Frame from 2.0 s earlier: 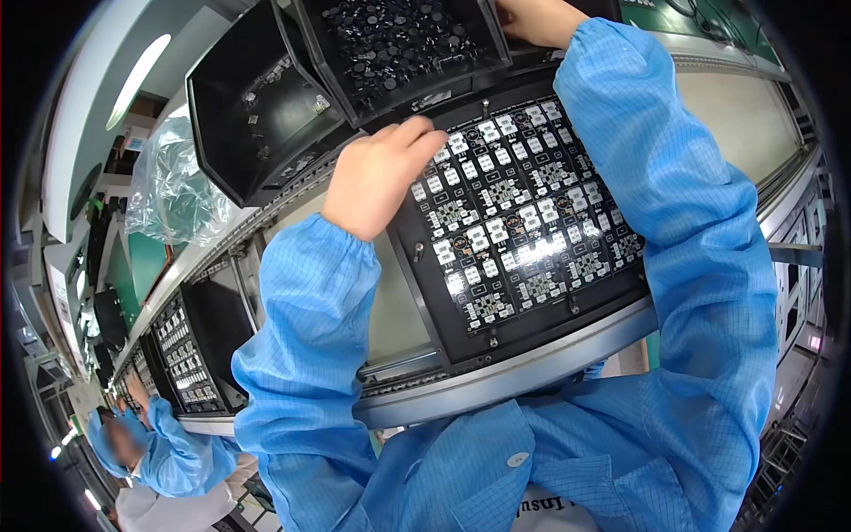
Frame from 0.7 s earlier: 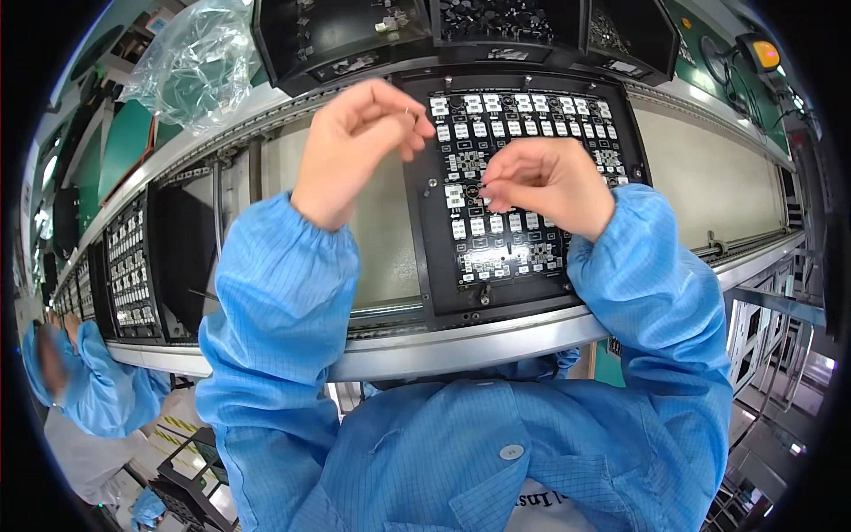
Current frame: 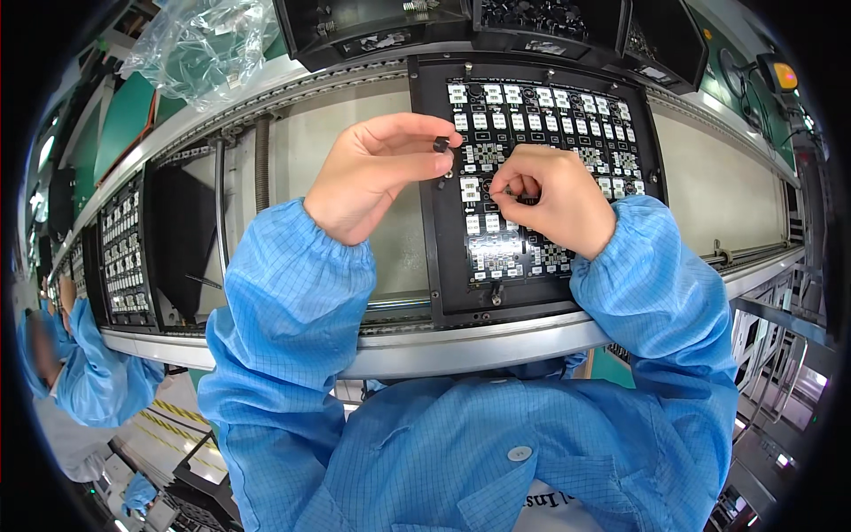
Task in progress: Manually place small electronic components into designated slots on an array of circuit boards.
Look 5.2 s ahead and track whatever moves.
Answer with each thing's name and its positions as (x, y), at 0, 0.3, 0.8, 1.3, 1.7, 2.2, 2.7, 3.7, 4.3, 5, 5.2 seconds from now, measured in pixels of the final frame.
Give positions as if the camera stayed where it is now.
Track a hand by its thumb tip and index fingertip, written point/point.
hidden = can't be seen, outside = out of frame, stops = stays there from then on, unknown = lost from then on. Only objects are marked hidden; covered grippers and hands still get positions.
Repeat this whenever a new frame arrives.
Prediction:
small black round component: (441, 144) (450, 142) (467, 178) (481, 186) (482, 190) hidden hidden hidden hidden hidden hidden
small black round component: hidden hidden hidden hidden hidden hidden hidden hidden (484, 82) (491, 93) (493, 96)
left hand: (440, 167)/(449, 131) (438, 152)/(452, 126) (467, 191)/(487, 170) (465, 195)/(483, 177) (467, 195)/(484, 179) (520, 145)/(527, 134) (555, 24)/(545, 26) (589, 48)/(588, 38) (484, 91)/(490, 74) (484, 93)/(491, 85) (485, 96)/(496, 88)
right hand: (503, 199)/(500, 190) (507, 200)/(498, 183) (637, 17)/(632, 11) (605, 32)/(601, 24) (608, 30)/(603, 25) (640, 33)/(635, 30) (694, 29)/(694, 21) (517, 99)/(507, 82) (518, 95)/(519, 78) (684, 25)/(680, 18) (649, 40)/(646, 34)

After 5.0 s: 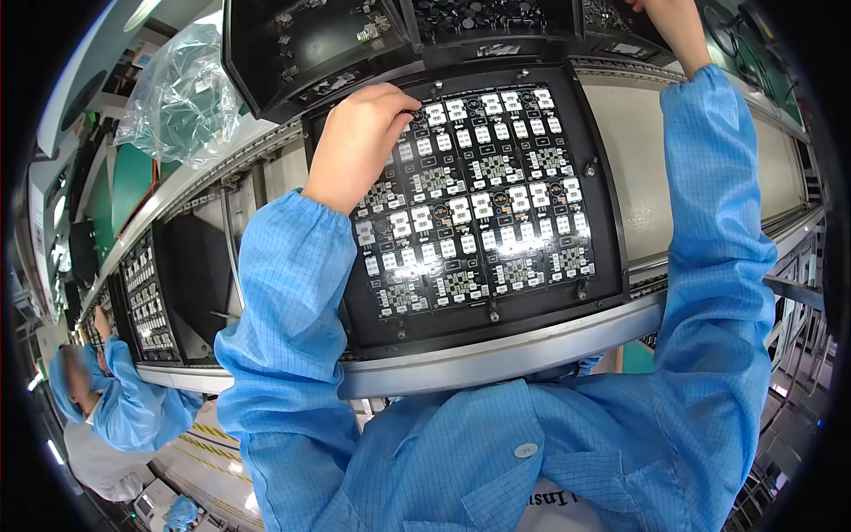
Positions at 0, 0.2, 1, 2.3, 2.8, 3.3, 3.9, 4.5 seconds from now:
small black round component: hidden hidden hidden hidden (358, 178) (399, 221) (398, 219) hidden
left hand: (407, 117)/(413, 106) (409, 119)/(419, 107) (470, 15)/(463, 15) (477, 7)/outside (349, 193)/(353, 172) (384, 237)/(395, 196) (386, 229)/(400, 189) (360, 225)/(359, 182)
right hand: outside (600, 4)/outside (610, 0)/outside (431, 216)/(420, 207) (436, 149)/(434, 120) (614, 26)/(594, 19) (595, 13)/(590, 5) (607, 8)/(596, 0)

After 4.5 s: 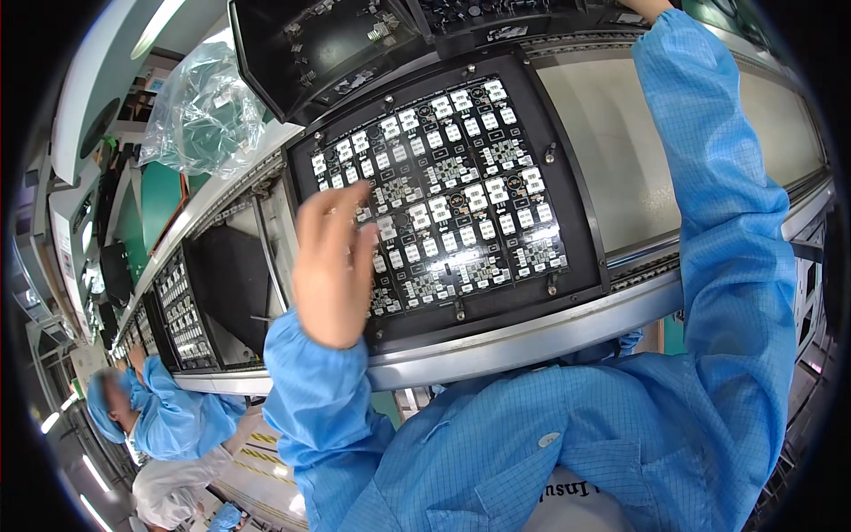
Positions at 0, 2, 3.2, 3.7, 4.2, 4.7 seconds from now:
small black round component: hidden hidden (404, 14) (438, 111) (459, 103) (461, 105)
left hand: (367, 228)/(360, 188) (164, 484)/(118, 450) (396, 29)/(398, 16) (427, 116)/(446, 96) (445, 110)/(453, 97) (451, 107)/(462, 99)
right hand: outside (463, 97)/(449, 92) outside outside outside outside

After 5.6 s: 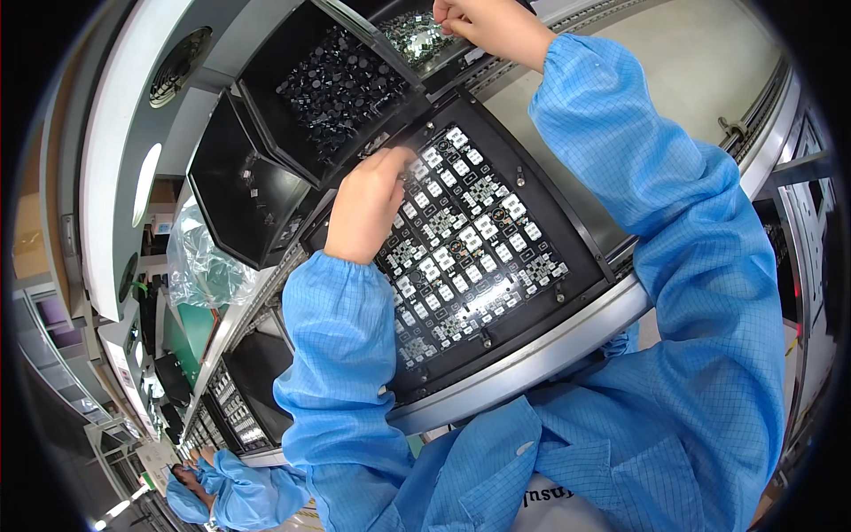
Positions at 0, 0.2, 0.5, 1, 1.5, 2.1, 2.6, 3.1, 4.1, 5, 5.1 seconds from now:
left hand: (397, 184)/(408, 159) (394, 184)/(407, 161) (396, 185)/(412, 164) (363, 117)/(371, 109) (370, 101)/(376, 89) (363, 176)/(355, 169) (348, 270)/(334, 247) (337, 263)/(321, 246) (299, 274)/(313, 274) stops
right hand: (453, 20)/(449, 17) (454, 21)/(449, 18) (455, 22)/(452, 20) outside (476, 236)/(463, 240) (477, 238)/(468, 240) (478, 239)/(460, 235) (481, 238)/(462, 237) (472, 256)/(453, 251) (485, 169)/(463, 160) (486, 162)/(465, 153)

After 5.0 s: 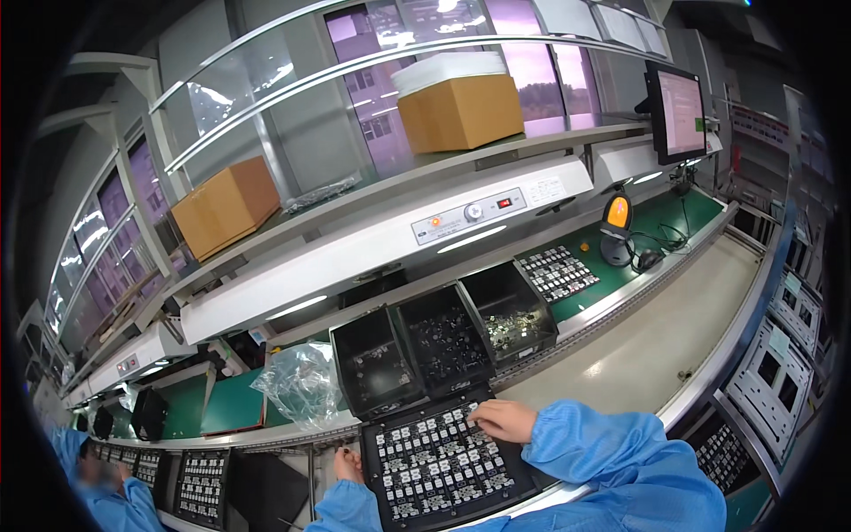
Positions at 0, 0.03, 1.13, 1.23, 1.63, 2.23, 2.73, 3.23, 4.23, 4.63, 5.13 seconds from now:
small black round component: hidden hidden (465, 443) (476, 444) (488, 443) (488, 446) (488, 444) hidden hidden hidden hidden
small silver leaded component: hidden hidden (499, 347) (501, 344) (502, 340) (504, 339) (505, 338) (508, 338) (498, 383) (493, 394) hidden
left hand: (337, 445)/(346, 451) (339, 445)/(348, 451) (461, 448)/(463, 436) (473, 450)/(477, 437) (483, 447)/(486, 439) (483, 451)/(487, 441) (482, 452)/(486, 441) (479, 454)/(488, 442) (453, 373)/(457, 372) (466, 359)/(468, 352) (478, 400)/(484, 390)
right hand: (480, 426)/(470, 418) (482, 422)/(472, 415) (508, 342)/(503, 341) stops

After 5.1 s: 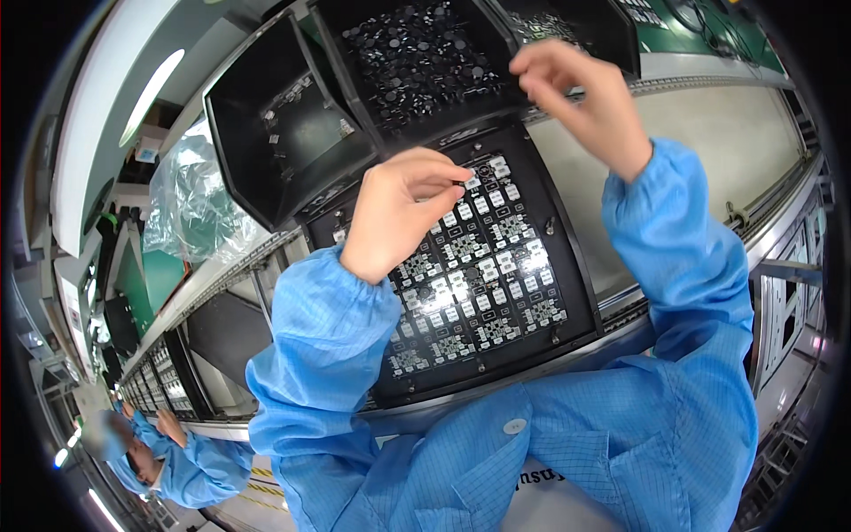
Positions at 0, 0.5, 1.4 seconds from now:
small black round component: (461, 184) (477, 172) (478, 176)
left hand: (457, 193)/(468, 175) (466, 182)/(482, 156) (454, 189)/(477, 172)
right hand: (523, 88)/(514, 71) (521, 67)/(522, 56) (527, 67)/(529, 62)

